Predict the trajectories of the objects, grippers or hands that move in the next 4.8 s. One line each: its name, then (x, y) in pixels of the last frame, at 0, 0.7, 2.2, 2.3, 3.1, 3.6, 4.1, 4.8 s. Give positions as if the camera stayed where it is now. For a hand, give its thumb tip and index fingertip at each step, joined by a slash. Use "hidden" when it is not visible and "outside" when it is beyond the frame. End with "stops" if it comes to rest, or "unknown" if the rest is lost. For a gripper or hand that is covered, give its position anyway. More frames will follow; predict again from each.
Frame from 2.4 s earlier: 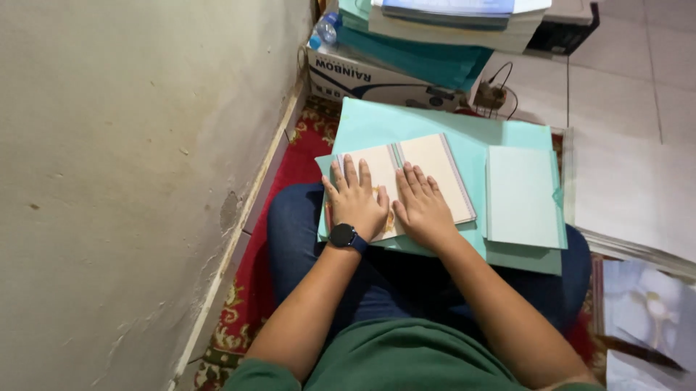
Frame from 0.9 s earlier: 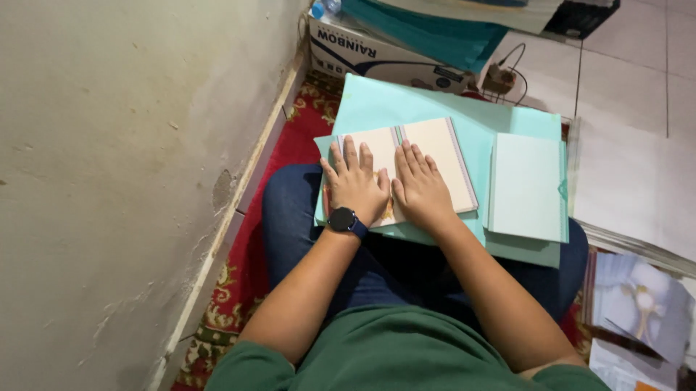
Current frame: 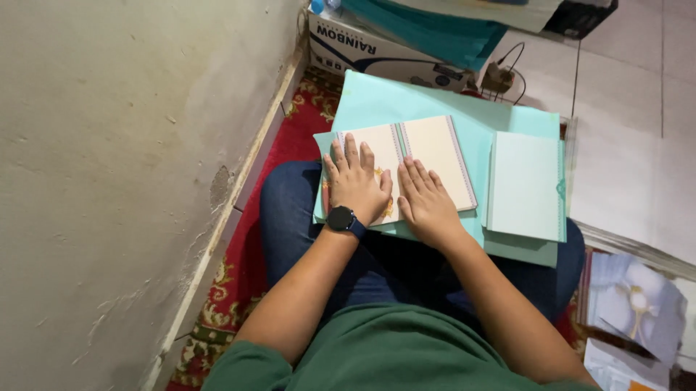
left hand: (388, 175)/(364, 146) (386, 177)/(365, 147) (374, 158)/(352, 129) (374, 156)/(353, 130) (381, 156)/(372, 134) stops
right hand: (397, 200)/(399, 167) (390, 176)/(395, 146) (380, 240)/(385, 178) (378, 234)/(387, 176) (389, 179)/(394, 146) (384, 162)/(386, 132) (391, 192)/(395, 160) (394, 181)/(398, 152)

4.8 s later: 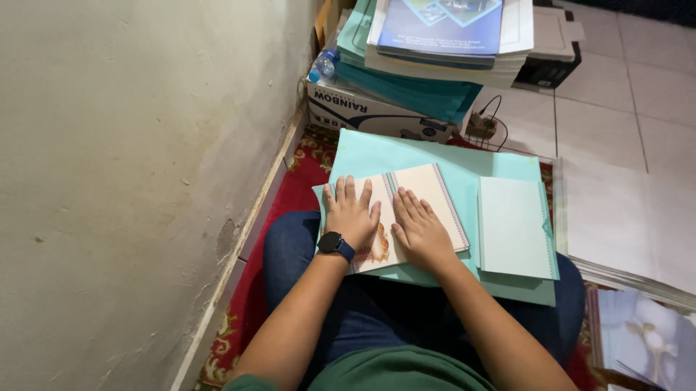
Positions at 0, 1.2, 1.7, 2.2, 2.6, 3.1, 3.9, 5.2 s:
cream and teal invitation card with red-gold ornament and pale blue reverse: (517, 227) (517, 227) (517, 227) (517, 227) (518, 223) (516, 219) (452, 202) (395, 214)
left hand: (379, 204)/(369, 183) (371, 216)/(365, 191) (379, 238)/(373, 210) (379, 223)/(363, 196) (502, 255)/(508, 228) (520, 244)/(515, 241) (416, 232)/(424, 203) (339, 219)/(331, 223)
right hand: (391, 224)/(393, 197) (385, 232)/(389, 203) (376, 204)/(380, 178) (415, 272)/(409, 246) (531, 248)/(567, 233) (530, 252)/(557, 230) (438, 251)/(448, 206) (395, 241)/(392, 213)

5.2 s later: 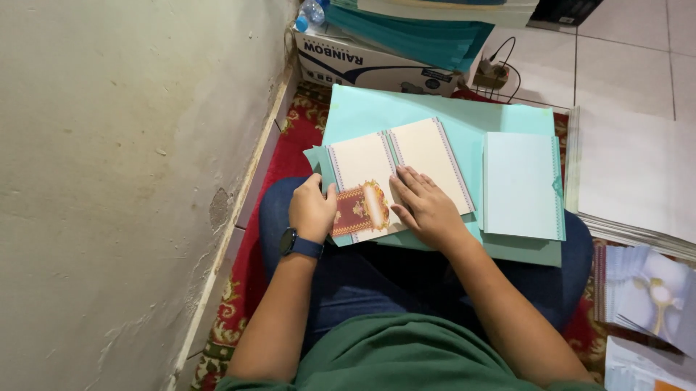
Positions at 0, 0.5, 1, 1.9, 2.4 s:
left hand: (332, 187)/(325, 192) (331, 186)/(319, 178) (358, 168)/(358, 134) (352, 183)/(334, 156) (338, 180)/(322, 155)
right hand: (391, 209)/(389, 179) (388, 204)/(389, 172) (392, 242)/(386, 185) (413, 191)/(445, 158) (407, 184)/(437, 159)

